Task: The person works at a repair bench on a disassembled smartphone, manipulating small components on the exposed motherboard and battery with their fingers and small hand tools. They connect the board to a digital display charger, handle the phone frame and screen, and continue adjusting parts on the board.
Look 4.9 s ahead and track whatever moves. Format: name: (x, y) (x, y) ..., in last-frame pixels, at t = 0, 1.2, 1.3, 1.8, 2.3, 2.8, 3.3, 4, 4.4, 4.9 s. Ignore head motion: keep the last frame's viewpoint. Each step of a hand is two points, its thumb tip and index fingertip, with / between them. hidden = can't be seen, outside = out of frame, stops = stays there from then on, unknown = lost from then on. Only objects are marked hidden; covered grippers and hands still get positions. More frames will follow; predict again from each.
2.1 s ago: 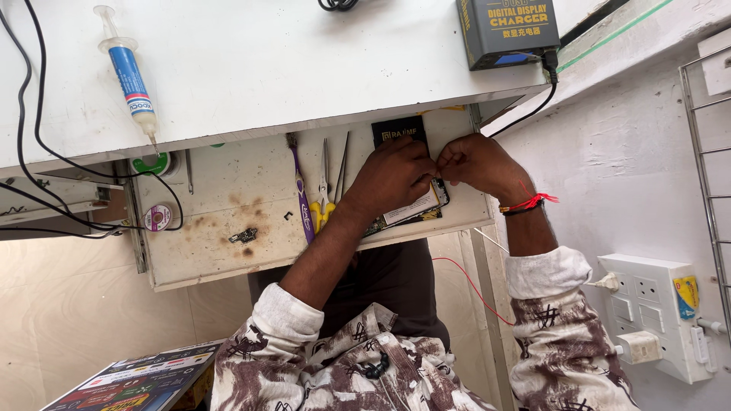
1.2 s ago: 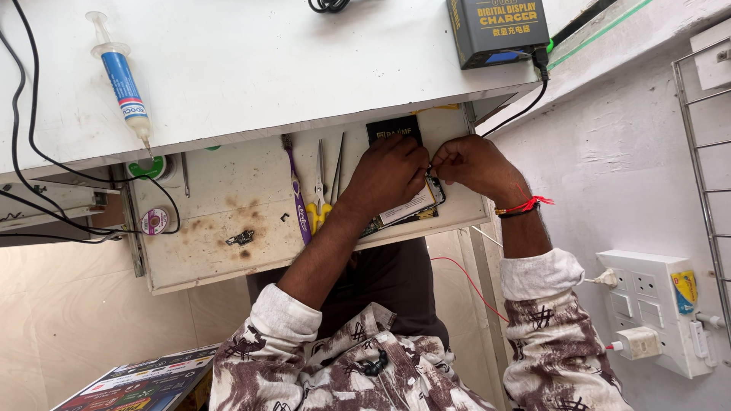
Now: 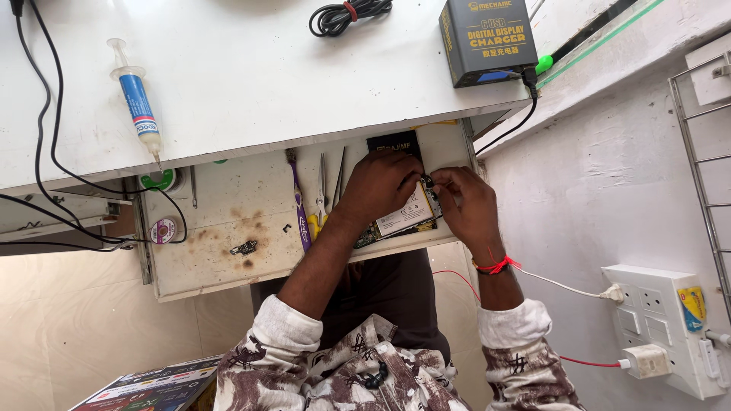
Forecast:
left hand: (417, 177)/(416, 174) (398, 179)/(416, 170) (398, 180)/(411, 171) (392, 192)/(396, 188) (396, 191)/(398, 186) (396, 191)/(398, 187) (399, 189)/(399, 186) (411, 185)/(407, 182) stops

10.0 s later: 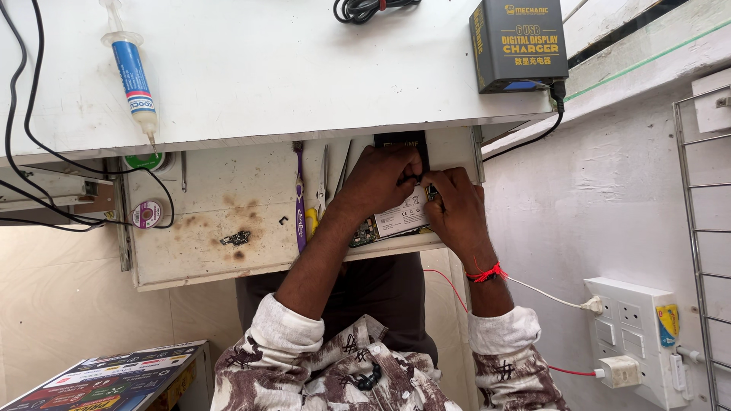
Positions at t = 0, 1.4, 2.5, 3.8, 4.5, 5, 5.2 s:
left hand: (411, 185)/(413, 173) (412, 185)/(415, 175) (408, 183)/(427, 185) (408, 181)/(425, 177) (409, 181)/(423, 180) stops
right hand: (439, 203)/(424, 182) (449, 192)/(440, 184) (445, 197)/(434, 194) (451, 197)/(434, 188) stops

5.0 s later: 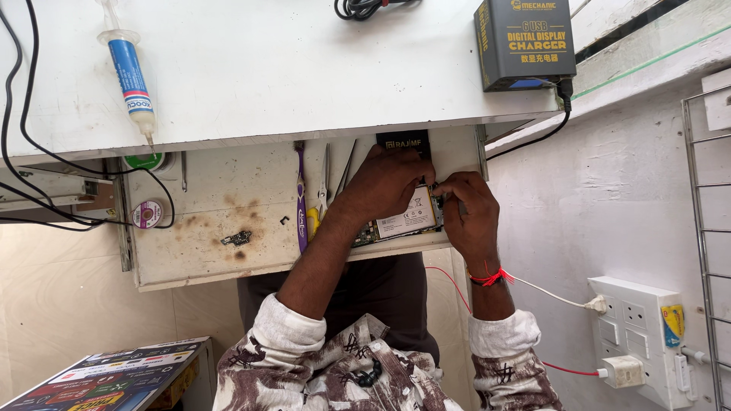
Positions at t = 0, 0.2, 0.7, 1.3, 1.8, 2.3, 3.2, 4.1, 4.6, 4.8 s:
left hand: (412, 183)/(424, 186) (411, 182)/(424, 185) (413, 181)/(423, 180) (413, 183)/(424, 184) (411, 189)/(428, 191) (406, 190)/(426, 190) (406, 189)/(423, 190) (397, 183)/(418, 167) (310, 265)/(314, 246) (319, 266)/(320, 246)
right hand: (455, 195)/(438, 189) (454, 195)/(437, 190) (455, 195)/(443, 189) (454, 197)/(438, 195) (456, 195)/(444, 188) (455, 195)/(443, 190) (454, 197)/(437, 193) (440, 194)/(442, 182) (413, 241)/(404, 181) (413, 242)/(404, 183)

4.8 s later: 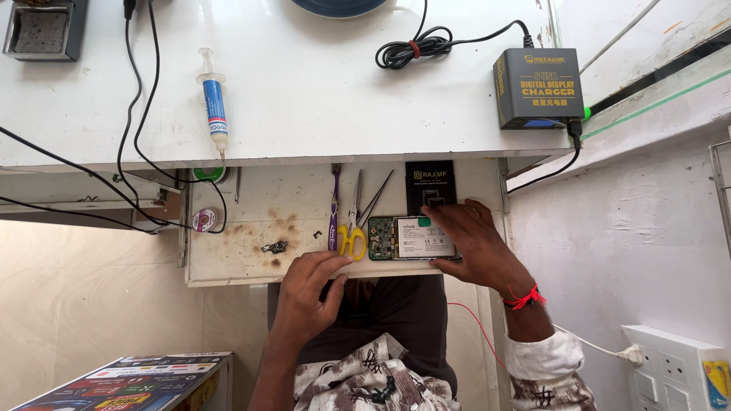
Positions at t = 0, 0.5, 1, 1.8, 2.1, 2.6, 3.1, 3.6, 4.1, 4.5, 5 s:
opened smartphone with exposed battery and motherboard: (417, 237) (440, 228) (421, 242) (412, 264) (418, 272) (435, 273) (433, 296) (431, 293) (439, 252) (427, 224) (422, 228)
left hand: (343, 278)/(346, 259) (369, 224)/(364, 188) (351, 195)/(392, 218) (360, 204)/(379, 239) (382, 207)/(398, 240) (387, 240)/(411, 240) (387, 275)/(400, 269) (400, 264)/(403, 267) (410, 234)/(409, 217) (404, 216)/(401, 200) (404, 217)/(400, 201)
right hand: (433, 266)/(427, 209) (450, 261)/(479, 191) (428, 279)/(470, 213) (442, 306)/(461, 271) (436, 301)/(434, 290) (453, 299)/(457, 287) (456, 315)/(461, 306) (460, 313)/(463, 302) (476, 268)/(460, 256) (453, 236)/(446, 226) (450, 237)/(445, 228)

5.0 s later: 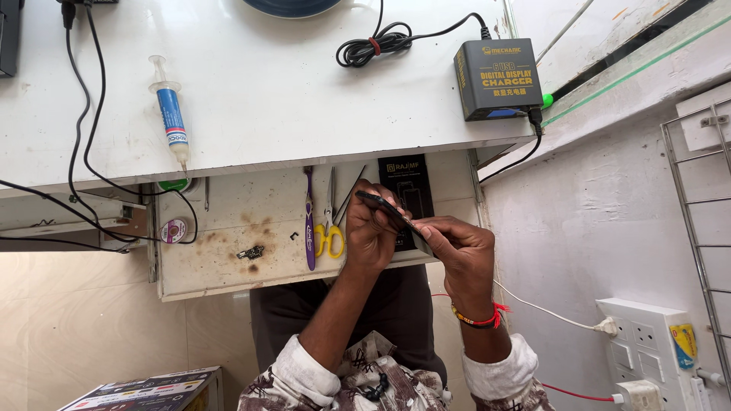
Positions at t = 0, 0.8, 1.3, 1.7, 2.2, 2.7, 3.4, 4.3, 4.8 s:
opened smartphone with exposed battery and motherboard: (397, 221) (402, 226) (414, 232) (413, 233) (414, 232) (411, 232) (409, 232) stops
left hand: (379, 212)/(374, 196) (382, 217)/(378, 201) (389, 221)/(388, 202) (392, 220)/(390, 203) (394, 218)/(389, 202) (390, 218)/(386, 202) (384, 215)/(386, 203) (380, 210)/(383, 199) (380, 210)/(382, 200)
right hand: (425, 228)/(420, 220) (428, 231)/(421, 225) (434, 235)/(427, 232) (435, 235)/(429, 232) (436, 234)/(430, 231) (431, 234)/(426, 231) stops

